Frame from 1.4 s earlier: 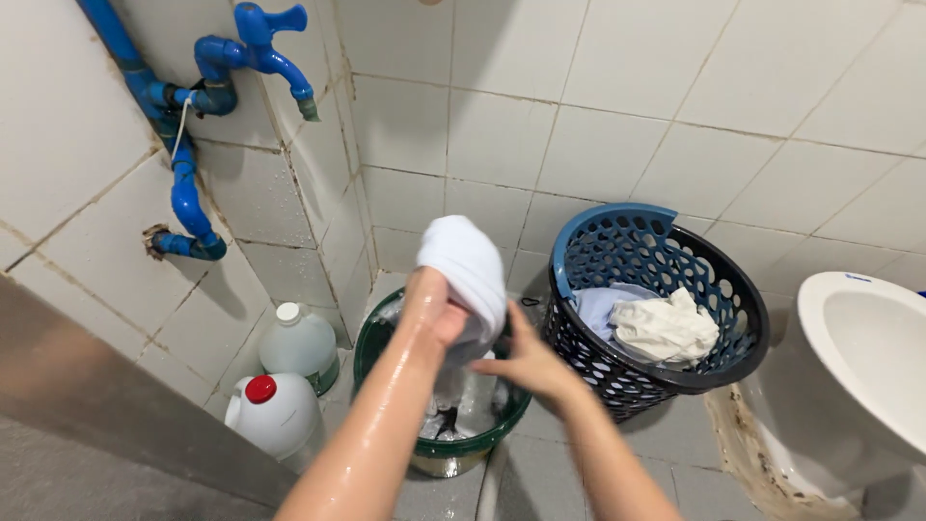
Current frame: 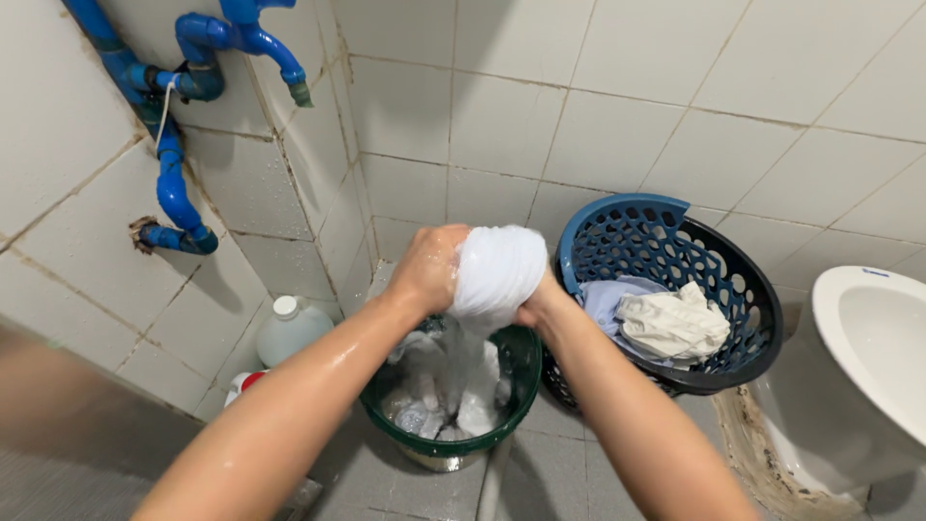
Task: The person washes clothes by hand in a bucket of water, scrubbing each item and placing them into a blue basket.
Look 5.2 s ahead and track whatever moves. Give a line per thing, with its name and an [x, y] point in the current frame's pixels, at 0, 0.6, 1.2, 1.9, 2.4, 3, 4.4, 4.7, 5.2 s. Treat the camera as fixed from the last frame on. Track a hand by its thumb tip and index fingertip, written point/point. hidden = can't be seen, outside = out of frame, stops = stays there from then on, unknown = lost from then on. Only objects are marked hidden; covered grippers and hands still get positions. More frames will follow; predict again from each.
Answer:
white garment: [496, 275] [671, 323] [650, 336] stops
pale pinkish-beige garment: hidden [451, 374] [439, 387] [443, 295] [451, 387] [473, 278] [493, 333] [597, 264] [647, 286]
left hand: [474, 260]/[480, 241] [384, 363]/[397, 341] [387, 355]/[397, 325] [390, 345]/[390, 340] [388, 353]/[388, 342] [423, 313]/[414, 294] [475, 311]/[493, 301] [442, 303]/[443, 272] [394, 371]/[393, 336]
right hand: [503, 233]/[474, 237] [626, 292]/[637, 246] [430, 364]/[445, 365] [446, 252]/[435, 244] [448, 395]/[456, 395] [499, 238]/[491, 229] [469, 277]/[454, 283] [593, 194]/[595, 207] [451, 350]/[454, 335]

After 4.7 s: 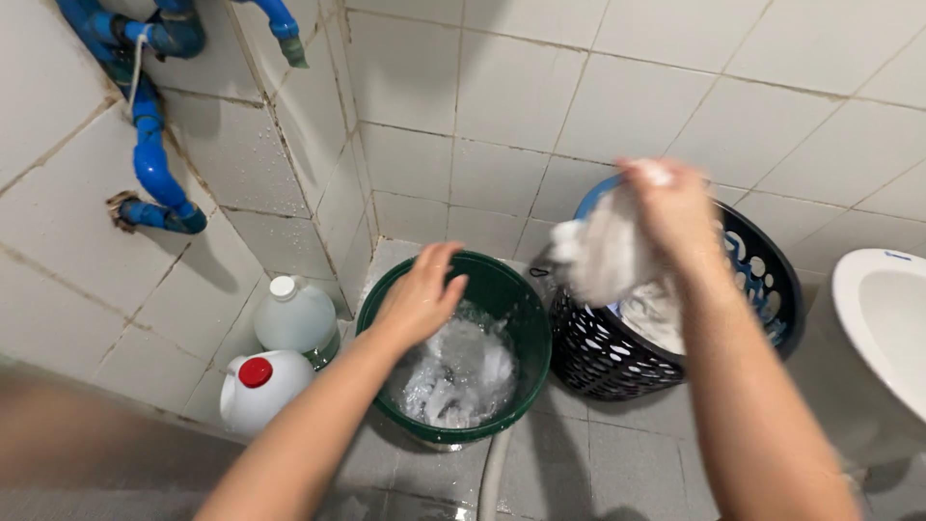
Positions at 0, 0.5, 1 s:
pale pinkish-beige garment: [608, 246] [658, 270] [658, 270]
left hand: [454, 289]/[454, 256] [399, 356]/[398, 319] [394, 335]/[400, 314]
right hand: [621, 175]/[620, 189] [457, 334]/[460, 318] [402, 338]/[410, 342]

